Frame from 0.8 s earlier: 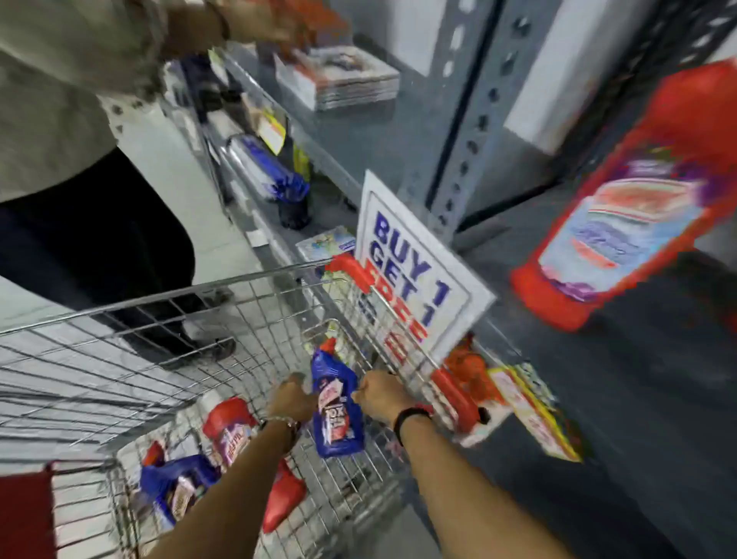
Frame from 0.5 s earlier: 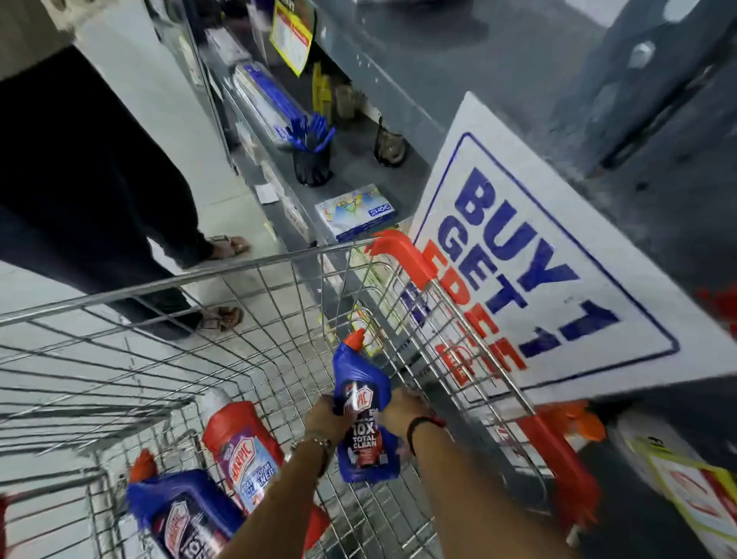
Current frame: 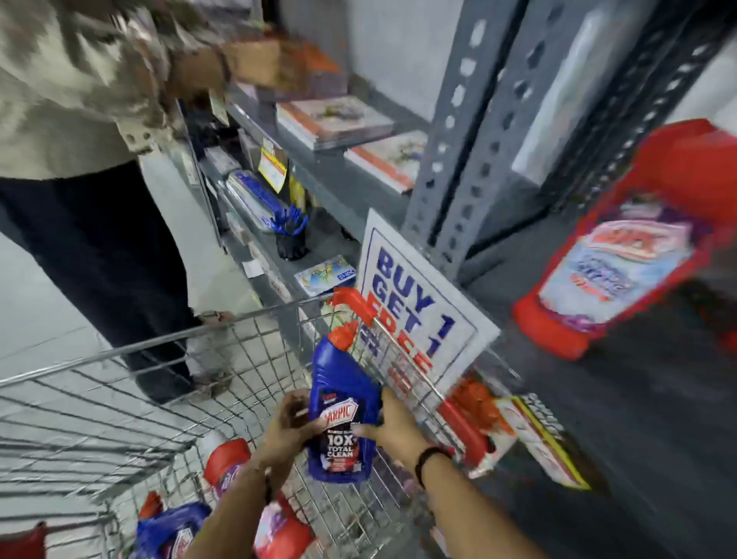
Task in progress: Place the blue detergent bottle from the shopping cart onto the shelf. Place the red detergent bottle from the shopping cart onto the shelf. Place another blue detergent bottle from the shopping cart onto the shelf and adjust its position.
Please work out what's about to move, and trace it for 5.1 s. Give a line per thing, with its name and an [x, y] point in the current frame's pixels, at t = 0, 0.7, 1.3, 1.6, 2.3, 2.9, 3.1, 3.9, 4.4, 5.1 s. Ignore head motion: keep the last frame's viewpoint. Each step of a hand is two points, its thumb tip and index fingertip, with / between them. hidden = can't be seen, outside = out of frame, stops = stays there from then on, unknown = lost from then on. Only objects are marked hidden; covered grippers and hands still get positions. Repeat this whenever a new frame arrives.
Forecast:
blue detergent bottle with orange cap: [342, 415] outside outside hidden hidden hidden outside stops
red detergent bottle with white cap: [258, 501] [258, 501] [258, 501] [258, 501] [251, 502] [377, 405] [684, 440] outside hidden hidden
blue detergent bottle with orange cap: [170, 534] [170, 534] [170, 534] [170, 534] [170, 534] [170, 534] [171, 538] [172, 557] outside [198, 500]
left hand: [324, 427]/[318, 405] outside outside [340, 469]/[329, 433] [247, 490]/[230, 483] [392, 422]/[369, 351] [723, 490]/[701, 349] [721, 464]/[700, 377] [149, 549]/[121, 553] [189, 494]/[170, 477]
right hand: [357, 433]/[361, 398] outside outside [437, 475]/[440, 440] [273, 521]/[279, 494] [380, 469]/[400, 402] [606, 514]/[679, 473] outside [229, 515]/[243, 476] [219, 529]/[233, 490]

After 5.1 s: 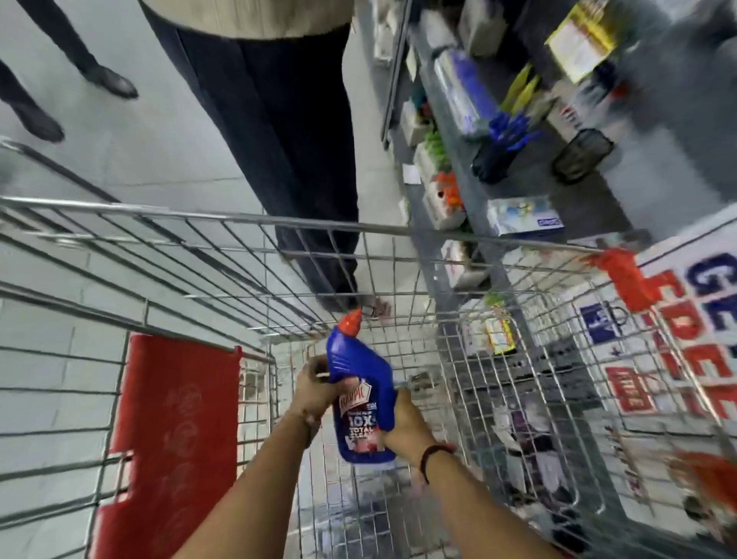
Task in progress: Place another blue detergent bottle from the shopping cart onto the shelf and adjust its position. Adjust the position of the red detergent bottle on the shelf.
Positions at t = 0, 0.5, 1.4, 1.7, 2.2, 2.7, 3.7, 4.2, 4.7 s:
right hand: [371, 429]/[385, 398] outside unknown

